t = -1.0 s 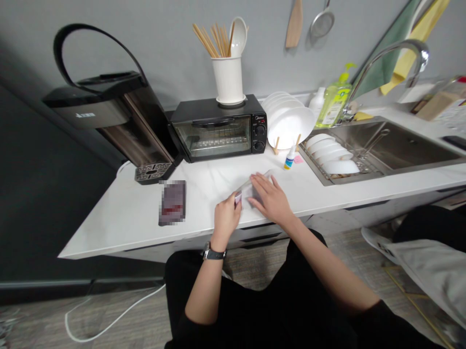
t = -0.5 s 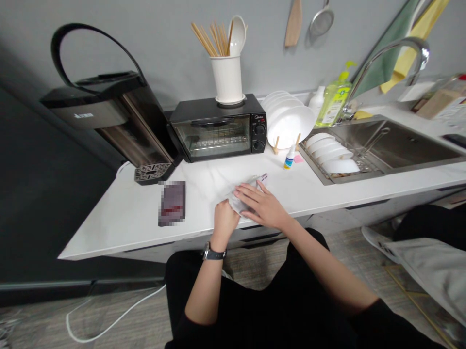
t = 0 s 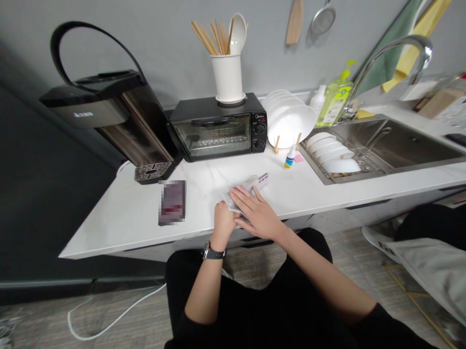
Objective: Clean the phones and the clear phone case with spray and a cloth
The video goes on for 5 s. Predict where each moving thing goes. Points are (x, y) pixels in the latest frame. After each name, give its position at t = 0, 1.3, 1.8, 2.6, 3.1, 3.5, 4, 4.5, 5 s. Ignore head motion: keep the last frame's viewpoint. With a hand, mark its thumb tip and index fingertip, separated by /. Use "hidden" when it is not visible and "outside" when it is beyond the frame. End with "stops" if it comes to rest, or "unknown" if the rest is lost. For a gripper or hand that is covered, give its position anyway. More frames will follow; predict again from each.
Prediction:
light purple smartphone: (253, 184) (250, 183) (249, 182) (242, 190) (250, 184) stops
light gray cleaning cloth: (240, 195) (239, 196) (239, 197) (248, 189) (240, 199) (238, 200) stops
right hand: (237, 217)/(232, 193) (239, 214)/(235, 187) (237, 219)/(233, 189) (240, 204)/(244, 177) (238, 219)/(235, 193) (239, 218)/(235, 191) (239, 212)/(235, 188) stops

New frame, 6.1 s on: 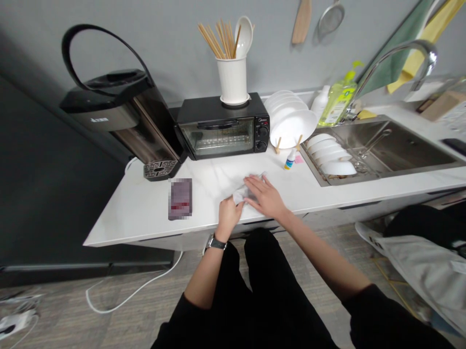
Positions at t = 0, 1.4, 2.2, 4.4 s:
light purple smartphone: (243, 191) (253, 182) (245, 179) (241, 187)
light gray cleaning cloth: (249, 190) (234, 198) (251, 190) (240, 184)
left hand: (241, 200)/(243, 196) (237, 200)/(240, 197) (245, 185)/(243, 185) (242, 193)/(245, 197)
right hand: (245, 199)/(243, 180) (231, 213)/(229, 190) (254, 179)/(248, 186) (235, 193)/(237, 175)

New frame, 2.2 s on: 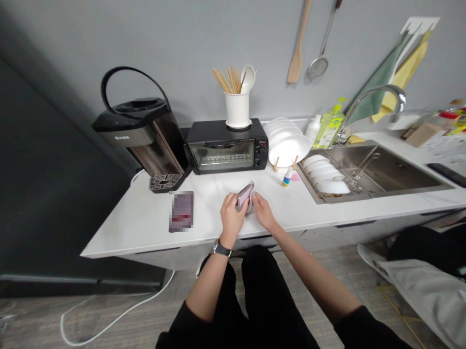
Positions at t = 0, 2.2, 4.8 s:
light purple smartphone: (245, 194) (241, 202) (241, 200)
light gray cleaning cloth: (250, 205) (240, 198) (239, 197)
left hand: (245, 199)/(244, 200) (242, 208)/(245, 212) (245, 205)/(243, 212)
right hand: (254, 195)/(248, 201) (236, 206)/(238, 190) (251, 189)/(242, 189)

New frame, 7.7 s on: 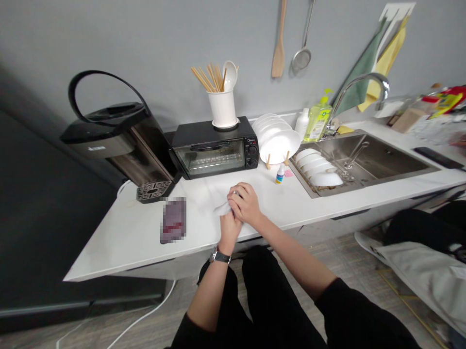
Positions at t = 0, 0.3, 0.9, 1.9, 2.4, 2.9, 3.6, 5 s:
light purple smartphone: (236, 196) (236, 198) (237, 203) (239, 199) (234, 200) (237, 202) hidden (238, 211)
light gray cleaning cloth: (224, 207) (223, 204) (222, 204) (227, 206) (233, 195) (225, 200) (222, 206) (242, 204)
right hand: (229, 201)/(227, 203) (228, 197)/(229, 203) (229, 196)/(231, 203) (233, 199)/(230, 201) (239, 186)/(239, 199) (228, 192)/(236, 202) (221, 205)/(227, 208) (239, 209)/(242, 198)

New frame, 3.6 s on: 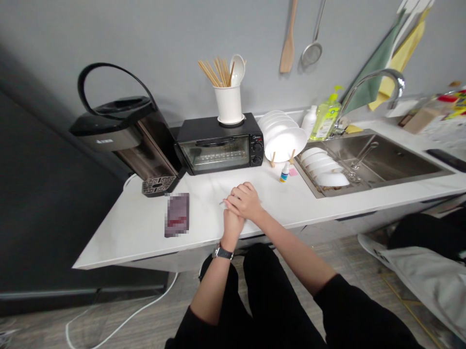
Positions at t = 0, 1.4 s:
light gray cleaning cloth: (225, 203) (244, 201)
left hand: (240, 207)/(243, 201) (237, 213)/(241, 211)
right hand: (224, 201)/(230, 205) (241, 206)/(245, 195)

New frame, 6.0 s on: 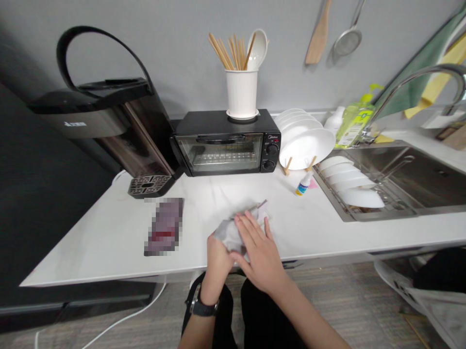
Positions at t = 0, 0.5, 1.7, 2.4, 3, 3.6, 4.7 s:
light purple smartphone: (251, 213) (252, 216) (252, 217) (250, 212) (244, 221) (238, 230) (244, 224)
light gray cleaning cloth: (237, 231) (234, 231) (238, 230) (239, 229) (238, 228) (242, 226) (254, 215)
right hand: (232, 250)/(236, 218) (220, 266)/(223, 230) (216, 266)/(225, 227) (219, 261)/(229, 222) (213, 269)/(224, 227) (240, 214)/(236, 204) (256, 203)/(250, 203)

